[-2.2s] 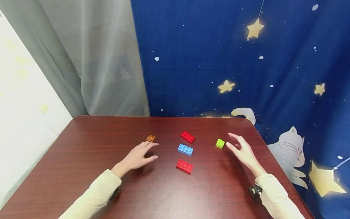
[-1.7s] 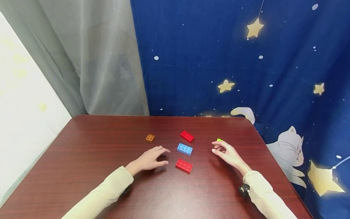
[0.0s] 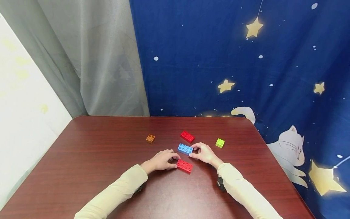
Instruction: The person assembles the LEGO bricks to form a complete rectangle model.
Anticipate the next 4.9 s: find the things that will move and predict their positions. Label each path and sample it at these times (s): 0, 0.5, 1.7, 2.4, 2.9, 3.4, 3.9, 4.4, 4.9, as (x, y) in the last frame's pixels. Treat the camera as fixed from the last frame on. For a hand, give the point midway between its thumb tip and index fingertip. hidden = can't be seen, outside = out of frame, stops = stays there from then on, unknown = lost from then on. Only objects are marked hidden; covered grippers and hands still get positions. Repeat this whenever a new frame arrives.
red 2x4 LEGO brick: (184, 166) (183, 164) (177, 155) (180, 153) stops
light blue 2x4 LEGO brick: (185, 149) (187, 149) (197, 152) stops
left hand: (176, 164) (173, 163) (168, 156) (170, 154) stops
right hand: (187, 153) (189, 152) (199, 153) (198, 154) (198, 154) (198, 154) (198, 154) (197, 149) (194, 143)

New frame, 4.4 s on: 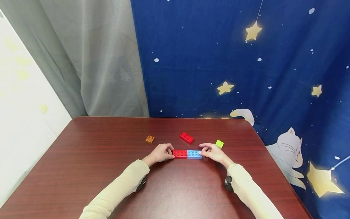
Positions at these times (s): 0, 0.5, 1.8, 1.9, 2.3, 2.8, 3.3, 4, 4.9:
red 2x4 LEGO brick: (187, 137) (187, 137) (187, 137) (187, 138) (187, 139) (189, 141) (191, 141) (193, 141) (190, 149)
right hand: (197, 150) (194, 145) (187, 141) (187, 141) (188, 142) (190, 142) (192, 142) (194, 143) (192, 150)

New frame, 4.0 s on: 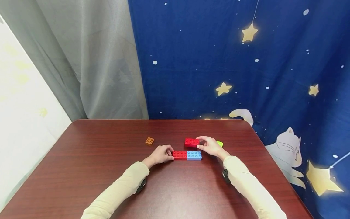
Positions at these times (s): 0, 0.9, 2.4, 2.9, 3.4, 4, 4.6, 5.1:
red 2x4 LEGO brick: (192, 142) (190, 150) (188, 152) stops
left hand: (170, 156) (171, 157) (174, 153) (181, 153) stops
right hand: (193, 144) (191, 151) stops

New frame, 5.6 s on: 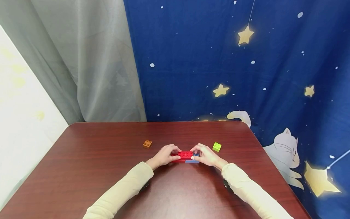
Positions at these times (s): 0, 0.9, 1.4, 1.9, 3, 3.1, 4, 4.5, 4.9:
right hand: (188, 156) (188, 156) (188, 156) (189, 156) (209, 150) (210, 150) (216, 148) stops

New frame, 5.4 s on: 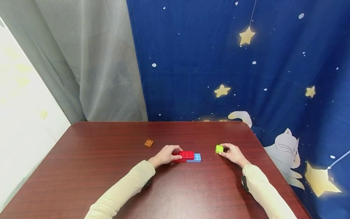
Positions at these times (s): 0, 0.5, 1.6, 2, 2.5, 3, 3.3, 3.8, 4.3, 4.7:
lime green 2x2 LEGO brick: (219, 149) (216, 152) (207, 155) (202, 155) (198, 155) stops
right hand: (217, 150) (214, 153) (204, 156) (199, 156) (196, 157) stops

